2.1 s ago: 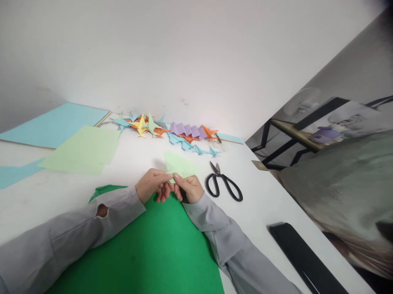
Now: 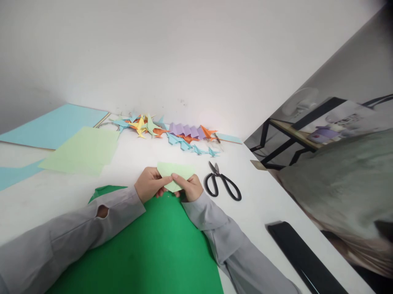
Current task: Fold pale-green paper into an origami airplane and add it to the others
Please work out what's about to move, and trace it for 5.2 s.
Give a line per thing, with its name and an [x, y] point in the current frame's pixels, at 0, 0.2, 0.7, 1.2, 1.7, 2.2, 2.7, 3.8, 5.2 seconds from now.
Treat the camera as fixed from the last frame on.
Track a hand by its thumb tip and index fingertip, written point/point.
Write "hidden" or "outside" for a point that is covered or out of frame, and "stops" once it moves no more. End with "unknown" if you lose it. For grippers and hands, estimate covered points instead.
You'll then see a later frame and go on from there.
pale-green folded origami paper: [174, 174] [172, 170] [172, 169] [173, 166] [175, 163] [168, 174] [166, 177] [175, 165] [168, 174]
left hand: [178, 179]/[168, 187] [173, 175]/[166, 183] [173, 174]/[165, 183] [170, 173]/[164, 178] [173, 177]/[168, 184] [167, 165]/[160, 181] [163, 164]/[158, 181] [170, 169]/[168, 166] [167, 168]/[164, 164]
right hand: [172, 173]/[169, 184] [175, 172]/[174, 183] [171, 175]/[175, 184] [173, 172]/[173, 180] [174, 170]/[176, 180] [169, 178]/[172, 186] [168, 181]/[171, 189] [173, 171]/[171, 179] [183, 180]/[172, 167]

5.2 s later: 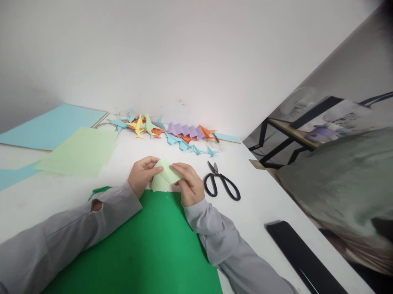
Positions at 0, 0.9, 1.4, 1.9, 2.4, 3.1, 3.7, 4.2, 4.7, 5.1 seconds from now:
pale-green folded origami paper: [167, 174] [166, 187] [165, 188] [160, 186] [159, 189] [161, 191] stops
left hand: [166, 168]/[162, 164] [167, 174]/[169, 173] [163, 185]/[164, 176] [157, 185]/[159, 176] [158, 183]/[157, 179] [161, 180]/[159, 181] [163, 185]/[154, 174] [163, 183]/[156, 176] [162, 183]/[156, 175] [162, 186]/[158, 177]
right hand: [182, 181]/[171, 167] [170, 174]/[169, 175] [169, 175]/[168, 174] [165, 184]/[163, 178] [162, 185]/[162, 180] [164, 180]/[167, 181] stops

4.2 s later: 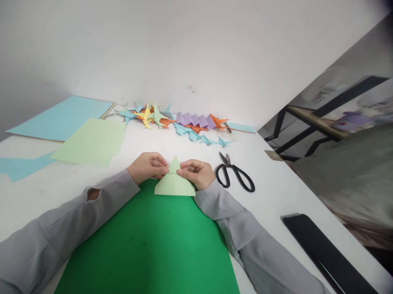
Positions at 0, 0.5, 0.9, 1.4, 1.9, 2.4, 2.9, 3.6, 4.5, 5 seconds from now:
pale-green folded origami paper: [175, 181] [174, 183] [174, 183] [174, 183] [174, 186] [172, 192] [173, 195] [177, 182] [183, 175] [187, 174]
left hand: [173, 172]/[166, 166] [173, 172]/[166, 165] [173, 176]/[168, 167] [172, 176]/[168, 165] [173, 178]/[168, 168] [178, 174]/[166, 178] [175, 162]/[169, 173] [175, 170]/[169, 170] [174, 173]/[172, 171] [176, 183]/[178, 165]
right hand: [176, 173]/[179, 168] [176, 170]/[179, 168] [175, 172]/[178, 169] [178, 170]/[178, 168] [172, 175]/[175, 177] [171, 181]/[176, 184] [171, 182]/[178, 185] [192, 156]/[177, 166] [174, 174]/[175, 170] [178, 174]/[180, 164]

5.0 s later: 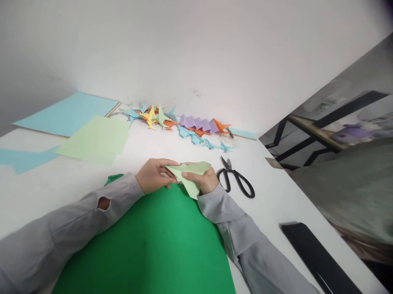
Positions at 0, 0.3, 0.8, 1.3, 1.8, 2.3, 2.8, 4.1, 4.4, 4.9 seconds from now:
pale-green folded origami paper: [190, 176] [188, 177] [187, 172] [185, 173] [185, 174] [183, 175] [183, 174] [183, 180] [183, 176] [181, 180]
left hand: [179, 184]/[181, 166] [179, 184]/[178, 172] [179, 173]/[173, 174] [179, 175]/[173, 174] [179, 174]/[177, 174] [179, 177]/[175, 178] [182, 178]/[175, 175] [183, 179]/[175, 182] [183, 177]/[179, 176] [182, 179]/[176, 178]
right hand: [181, 175]/[183, 166] [179, 178]/[181, 171] [191, 171]/[178, 169] [181, 172]/[183, 169] [181, 170]/[185, 171] [176, 176]/[176, 176] stops

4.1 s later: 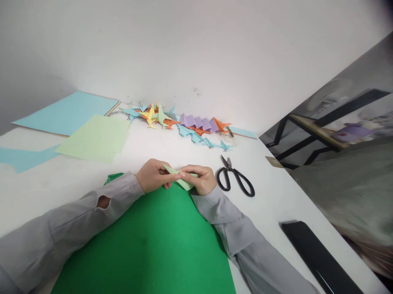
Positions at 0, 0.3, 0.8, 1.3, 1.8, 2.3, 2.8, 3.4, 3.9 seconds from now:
pale-green folded origami paper: [182, 179] [182, 175] [181, 179] [181, 177] [181, 189] [182, 184] [181, 184] [181, 178] [186, 173]
left hand: [183, 178]/[175, 181] [183, 176]/[178, 175] [182, 177]/[176, 177] [181, 173]/[176, 178] [185, 179]/[173, 184] [186, 184]/[178, 188] [188, 185]/[178, 185] [188, 181]/[173, 182] [183, 174]/[173, 184]
right hand: [178, 174]/[178, 175] [179, 173]/[179, 172] [178, 174]/[178, 174] [180, 168]/[182, 169] [177, 173]/[184, 186] [181, 167]/[183, 179] [181, 167]/[184, 179] [183, 166]/[183, 177] [188, 161]/[187, 173]

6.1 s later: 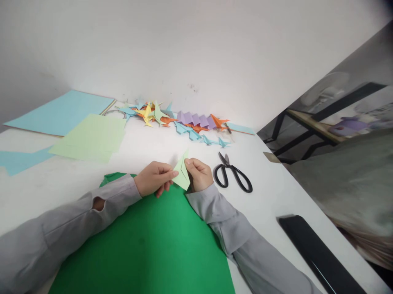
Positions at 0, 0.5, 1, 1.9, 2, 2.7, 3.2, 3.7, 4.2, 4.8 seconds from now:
pale-green folded origami paper: [182, 174] [181, 176] [175, 176] [174, 179] [173, 179] [173, 182] stops
left hand: [180, 173]/[169, 184] [179, 174]/[166, 185] [178, 168]/[171, 173] [176, 165]/[168, 176] [176, 166]/[168, 177] [181, 172]/[172, 176] [179, 170]/[168, 176] [180, 171]/[164, 177] [182, 175]/[165, 178] [177, 166]/[163, 178]
right hand: [183, 159]/[185, 172] [183, 160]/[185, 173] [179, 166]/[178, 180] [177, 168]/[180, 186] [171, 174]/[178, 186] [169, 178]/[173, 185] [167, 179]/[180, 187] [166, 182]/[180, 189] [167, 182]/[174, 190] [168, 178]/[183, 187]

